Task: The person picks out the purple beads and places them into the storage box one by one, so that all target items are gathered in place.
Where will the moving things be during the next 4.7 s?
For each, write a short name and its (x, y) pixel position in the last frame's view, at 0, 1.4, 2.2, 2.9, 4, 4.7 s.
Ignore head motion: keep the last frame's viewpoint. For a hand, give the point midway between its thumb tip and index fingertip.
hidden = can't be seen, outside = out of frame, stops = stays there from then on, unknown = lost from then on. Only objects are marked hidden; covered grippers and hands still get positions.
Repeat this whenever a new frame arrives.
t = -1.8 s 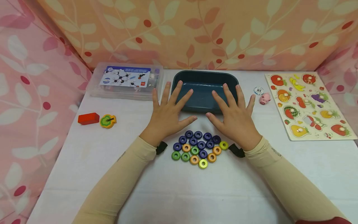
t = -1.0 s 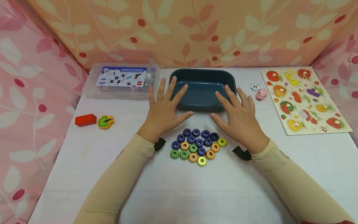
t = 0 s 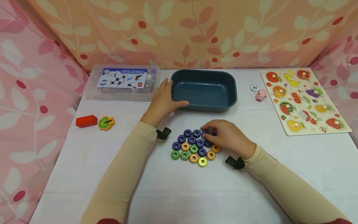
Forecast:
purple ring bead: (206, 134) (188, 84) (188, 88) stops
purple ring bead: (196, 133) (196, 133) (196, 133) (195, 132) (196, 88) (195, 88)
right hand: (202, 133) (186, 85) (199, 121) (193, 132) (196, 83) (210, 135)

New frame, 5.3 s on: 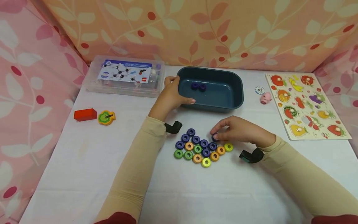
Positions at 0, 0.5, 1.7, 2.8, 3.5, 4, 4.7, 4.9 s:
purple ring bead: (215, 137) (213, 85) (211, 89) stops
purple ring bead: (191, 132) (191, 132) (191, 132) (219, 89) stops
purple ring bead: (180, 145) (180, 145) (180, 145) (180, 145) (180, 145) (179, 145) (189, 138) (189, 138)
right hand: (213, 135) (211, 83) (188, 134) (219, 86) (194, 129) (177, 148) (192, 119) (188, 131)

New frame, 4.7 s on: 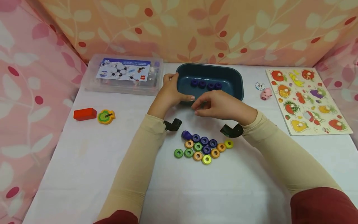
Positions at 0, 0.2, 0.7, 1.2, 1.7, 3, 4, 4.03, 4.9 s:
purple ring bead: (187, 135) (187, 135) (193, 130) (198, 83) (194, 94) stops
purple ring bead: (185, 135) (185, 135) (185, 135) (185, 135) (185, 135) (202, 86) (202, 95) stops
purple ring bead: (196, 138) (196, 138) (196, 138) (196, 138) (196, 138) (196, 138) (195, 137) (195, 136) (212, 91)
right hand: (191, 117) (188, 129) (189, 132) (194, 86) (197, 93) (200, 88) (191, 139) (191, 139) (209, 90)

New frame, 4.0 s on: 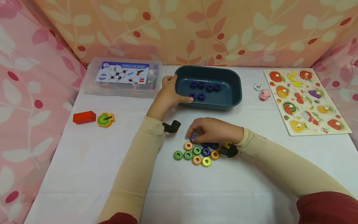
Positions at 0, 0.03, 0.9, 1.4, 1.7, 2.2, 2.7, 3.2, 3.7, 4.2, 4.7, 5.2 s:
purple ring bead: (194, 138) (194, 137) (210, 93) (213, 95) stops
purple ring bead: (204, 142) (204, 142) (204, 142) (204, 142) (206, 142) (211, 96) (205, 91) stops
purple ring bead: (214, 146) (214, 146) (214, 146) (214, 146) (214, 146) (214, 146) (214, 146) (214, 146) (212, 139) (214, 105) (206, 97) (207, 99)
right hand: (190, 141) (190, 141) (207, 92) (206, 133) (202, 145) (206, 102) (206, 87) (213, 137) (209, 141) (211, 107) (205, 96) (208, 117)

